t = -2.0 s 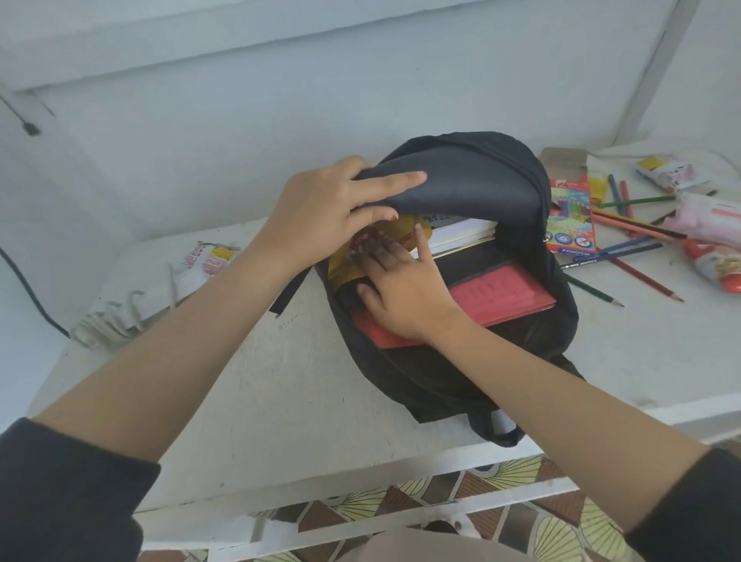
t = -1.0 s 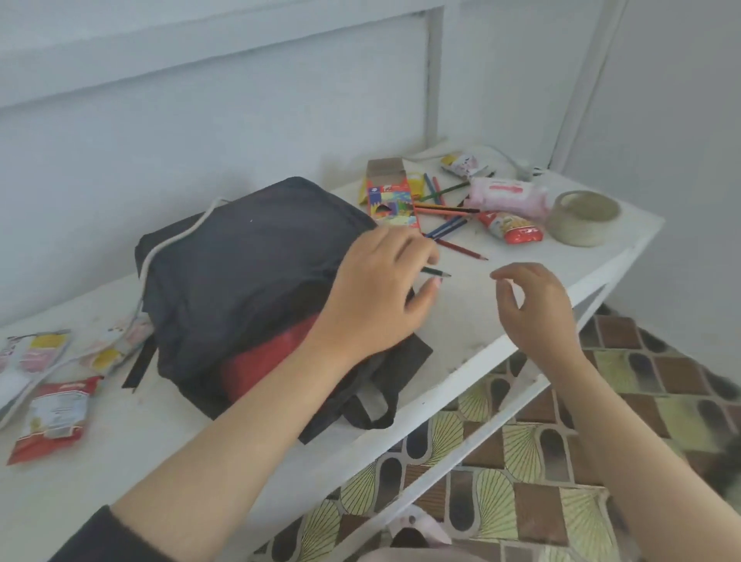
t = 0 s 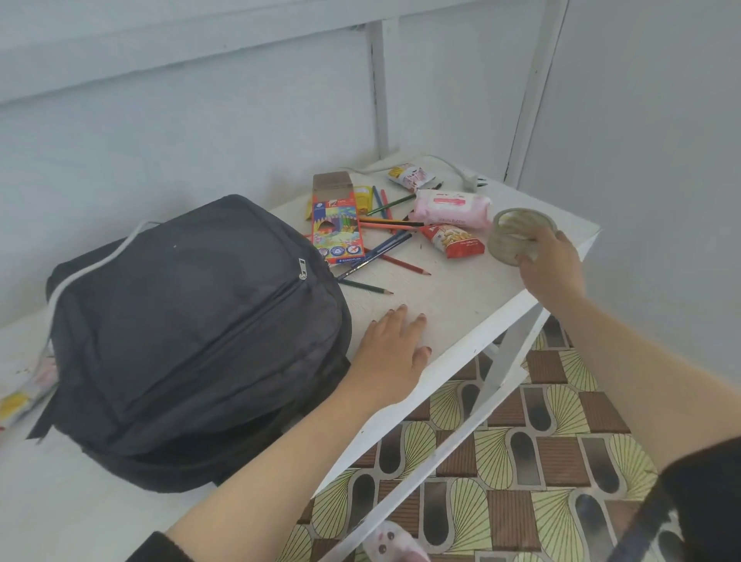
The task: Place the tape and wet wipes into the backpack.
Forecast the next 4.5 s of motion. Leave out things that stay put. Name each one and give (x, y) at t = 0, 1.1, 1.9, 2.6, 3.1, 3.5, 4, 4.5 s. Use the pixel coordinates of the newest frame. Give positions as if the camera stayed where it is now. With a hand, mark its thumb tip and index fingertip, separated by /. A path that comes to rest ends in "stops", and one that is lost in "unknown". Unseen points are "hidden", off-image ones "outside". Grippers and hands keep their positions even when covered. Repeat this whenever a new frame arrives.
black backpack: (199, 342) (198, 331) (217, 327) (210, 336) (205, 337) (213, 334) stops
roll of clear tape: (520, 236) (371, 302) (320, 318) (284, 315) (287, 321) stops
left hand: (424, 340)/(423, 308) (245, 355)/(268, 317) (199, 344)/(207, 278) (164, 304)/(183, 240) (247, 284)/(234, 248) (437, 311)/(430, 288) stops
right hand: (529, 254)/(534, 239) (379, 328)/(383, 308) (334, 350)/(331, 331) (302, 344)/(297, 324) (388, 308)/(381, 282) (473, 253)/(465, 232) (474, 229)/(474, 202) (462, 230)/(473, 203)

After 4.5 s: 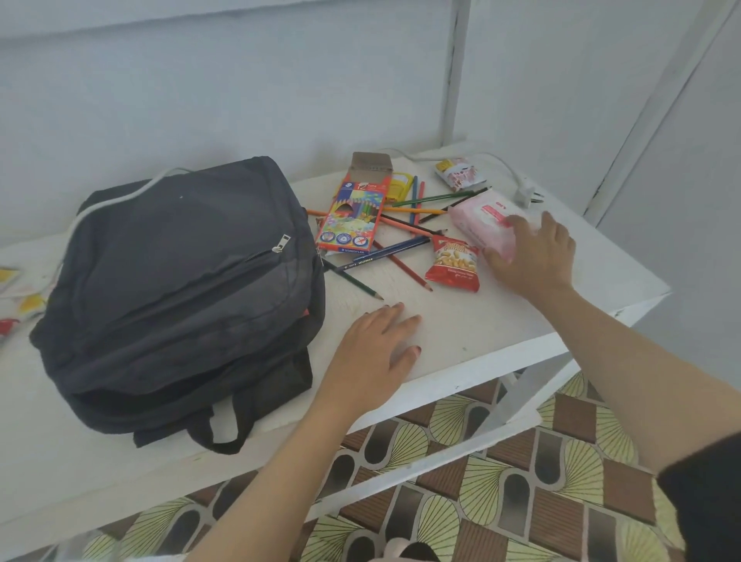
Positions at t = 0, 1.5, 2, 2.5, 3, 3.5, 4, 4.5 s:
black backpack: (179, 295) (179, 295) (178, 293) (175, 292) (169, 297) (163, 278) (160, 278) (164, 284)
pink wet wipes pack: (489, 222) (370, 338) (372, 335) (370, 331) (363, 332) (228, 304) (109, 252) (72, 272)
left hand: (415, 341)/(421, 307) (181, 372)/(202, 332) (162, 333)/(160, 242) (148, 298)/(177, 267) (144, 292)/(165, 236) (74, 185)/(122, 163) (62, 172)/(114, 154) (71, 197)/(114, 164)
right hand: (488, 251)/(512, 221) (354, 371)/(399, 333) (366, 367)/(401, 331) (365, 368)/(400, 337) (350, 358)/(391, 324) (217, 344)/(257, 292) (110, 281)/(138, 242) (98, 323)/(80, 269)

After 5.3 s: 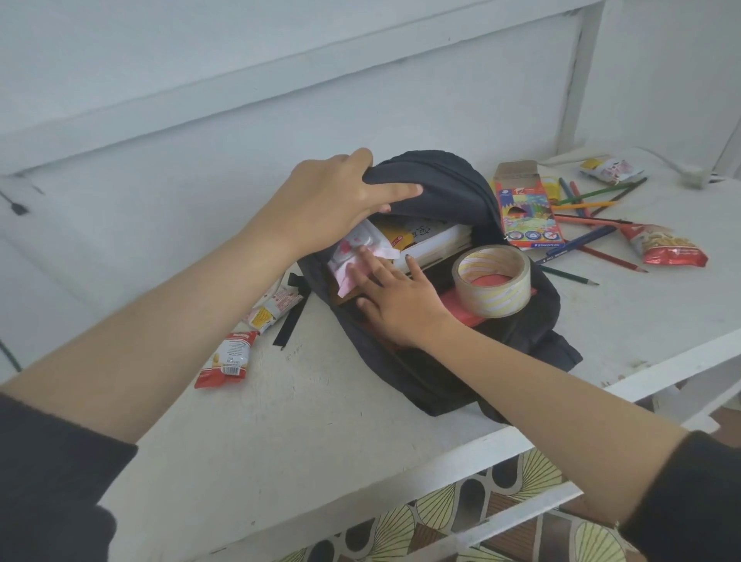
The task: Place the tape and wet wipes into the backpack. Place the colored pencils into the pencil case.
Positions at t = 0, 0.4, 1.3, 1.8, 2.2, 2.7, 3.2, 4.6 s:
black backpack: (431, 280) (433, 284) (441, 293) (418, 289) stops
colored pencil box: (527, 212) (527, 212) (527, 212) (527, 212) (527, 212) (538, 203) (512, 204) (655, 315)
left hand: (368, 200)/(411, 179) (379, 197)/(412, 177) (396, 224)/(413, 160) (407, 270)/(418, 280) (454, 352)/(438, 320) (591, 228)/(576, 195) (558, 226)/(511, 208) (674, 355)/(633, 288)
right hand: (358, 296)/(348, 259) (353, 303)/(343, 265) (365, 312)/(357, 288) (496, 262)/(488, 233) (525, 314)/(492, 285) (656, 252)/(642, 241) (670, 252)/(651, 238) outside

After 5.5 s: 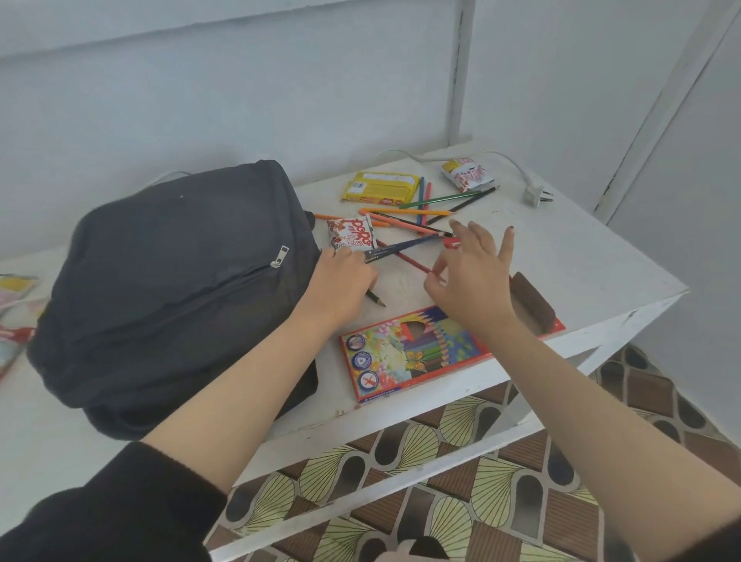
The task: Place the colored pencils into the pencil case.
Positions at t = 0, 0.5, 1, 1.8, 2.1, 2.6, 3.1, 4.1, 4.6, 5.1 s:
red pencil: (408, 260) (544, 268) (550, 291) (538, 307) (527, 318) (518, 326) (513, 337) hidden hidden hidden
dark green pencil: (370, 295) (421, 212) (499, 246) (526, 271) (525, 299) (511, 323) (506, 331) hidden hidden hidden
blue pencil: (403, 246) (403, 246) (403, 246) (403, 246) (403, 246) (403, 246) (403, 246) (424, 254) (425, 226) (479, 165)
black pencil: (411, 225) (411, 225) (411, 225) (411, 225) (411, 225) (411, 225) (411, 225) (416, 222) (467, 193) (556, 248)
left hand: (359, 275)/(374, 275) (413, 217)/(417, 210) (494, 223)/(498, 215) (516, 287)/(527, 259) (507, 307)/(522, 291) (505, 356)/(493, 328) (501, 356)/(486, 333) (408, 259)/(409, 253) (396, 235)/(404, 235) (462, 210)/(468, 202)
right hand: (437, 270)/(441, 278) (620, 233)/(625, 223) (599, 252)/(615, 237) (540, 313)/(594, 267) (543, 316)/(563, 298) (554, 317)/(547, 306) (548, 329)/(534, 312) (459, 225)/(460, 220) (501, 170)/(500, 169) (635, 217)/(634, 216)

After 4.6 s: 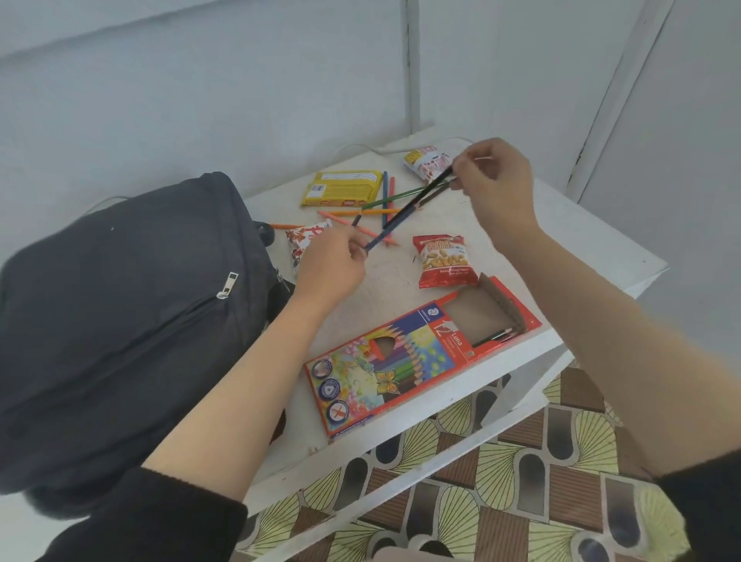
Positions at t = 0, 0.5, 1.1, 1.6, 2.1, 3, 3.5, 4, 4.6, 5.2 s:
blue pencil: (388, 228) (437, 161) (491, 237) (512, 256) (497, 305) (480, 333) (482, 329) (482, 329) (482, 329) hidden
black pencil: (424, 193) (533, 255) (546, 300) (532, 306) (508, 336) (501, 364) hidden hidden hidden hidden
dark purple pencil: (355, 221) (355, 221) (355, 221) (355, 221) (355, 221) (355, 221) (348, 237) (353, 238) (398, 220) (480, 236)
yellow-orange pencil: (365, 212) (365, 212) (365, 212) (365, 212) (365, 212) (365, 212) (365, 212) (369, 207) (509, 244) (521, 286)
left hand: (357, 243)/(367, 241) (421, 212)/(425, 203) (481, 275)/(486, 266) (483, 292)/(492, 268) (464, 328)/(465, 322) (483, 361)/(474, 334) (339, 253)/(344, 242) (337, 256)/(337, 253) (406, 245)/(406, 233) (466, 275)/(469, 262)
right hand: (460, 162)/(459, 161) (606, 203)/(605, 203) (536, 258)/(580, 226) (516, 310)/(560, 248) (522, 311)/(528, 285) (511, 329)/(489, 312) (442, 208)/(436, 205) (418, 204)/(416, 204) (580, 201)/(578, 196) (562, 238)/(580, 222)

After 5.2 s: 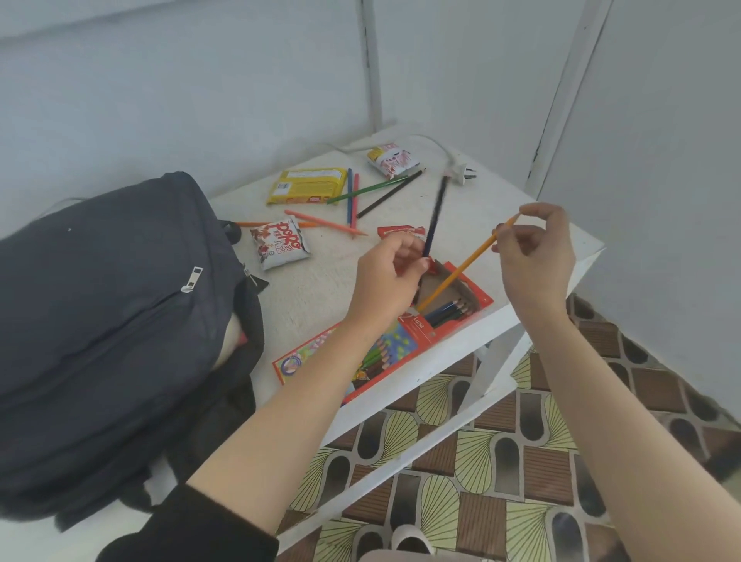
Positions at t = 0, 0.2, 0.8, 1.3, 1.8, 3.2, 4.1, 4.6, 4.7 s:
dark purple pencil: (434, 222) (429, 222) (458, 256) (445, 298) (433, 305) hidden hidden hidden hidden
yellow-orange pencil: (468, 263) (462, 260) (451, 288) (450, 296) (441, 305) stops
salmon pink pencil: (325, 222) (325, 222) (325, 222) (325, 222) (325, 222) (337, 208) (413, 236) (423, 230) (425, 237)
dark brown pencil: (390, 193) (390, 193) (390, 193) (390, 193) (390, 193) (384, 205) (463, 266) (457, 260) (443, 282)
left hand: (424, 259)/(425, 247) (424, 255)/(424, 241) (432, 274)/(438, 259) (426, 314)/(417, 310) (432, 321)/(426, 301) (334, 209)/(340, 207) (415, 221)/(416, 212) (419, 256)/(424, 240) (422, 260)/(424, 244)
right hand: (506, 221)/(521, 206) (451, 264)/(504, 206) (471, 285)/(481, 262) (474, 287)/(475, 268) (473, 296)/(457, 273) (399, 198)/(396, 196) (504, 252)/(474, 259) (467, 267)/(450, 268) (464, 275)/(448, 275)

